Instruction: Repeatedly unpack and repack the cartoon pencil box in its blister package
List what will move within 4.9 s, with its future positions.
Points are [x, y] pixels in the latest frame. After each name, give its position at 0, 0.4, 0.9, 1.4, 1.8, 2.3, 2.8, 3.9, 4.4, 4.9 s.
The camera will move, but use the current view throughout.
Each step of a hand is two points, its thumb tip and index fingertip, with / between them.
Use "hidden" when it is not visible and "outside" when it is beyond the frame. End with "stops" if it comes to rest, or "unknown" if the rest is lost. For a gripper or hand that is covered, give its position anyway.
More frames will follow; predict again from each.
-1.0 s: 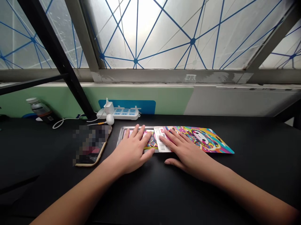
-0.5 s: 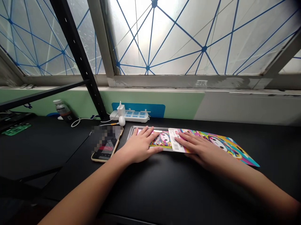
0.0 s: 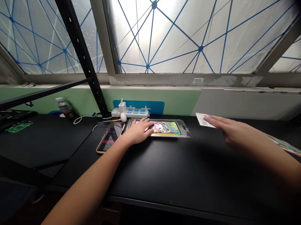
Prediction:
colorful cartoon backing card: [249, 133] [203, 185] [170, 152] [170, 148] stops
cartoon pencil box with green edges: [159, 128] [164, 128] [165, 129] [164, 128] [164, 129] [167, 126] [172, 156] [182, 159] [173, 157] [171, 156]
clear plastic blister tray: [160, 129] [166, 128] [169, 129] [166, 128] [166, 129] [168, 135] [166, 129] stops
left hand: [154, 130]/[155, 124] [159, 129]/[156, 126] [154, 129]/[158, 125] [155, 129]/[156, 125] [155, 129]/[155, 122] [151, 128]/[150, 118] [152, 169]/[152, 150] [154, 163]/[152, 150] [154, 168]/[144, 136] [149, 157]/[146, 138]
right hand: [226, 134]/[203, 120] [162, 186]/[149, 166] [144, 165]/[139, 153] [168, 130]/[169, 131] [175, 132]/[175, 124] [181, 130]/[181, 121] [201, 169]/[192, 160] [208, 158]/[204, 145] [173, 151]/[174, 148] [177, 147]/[176, 142]

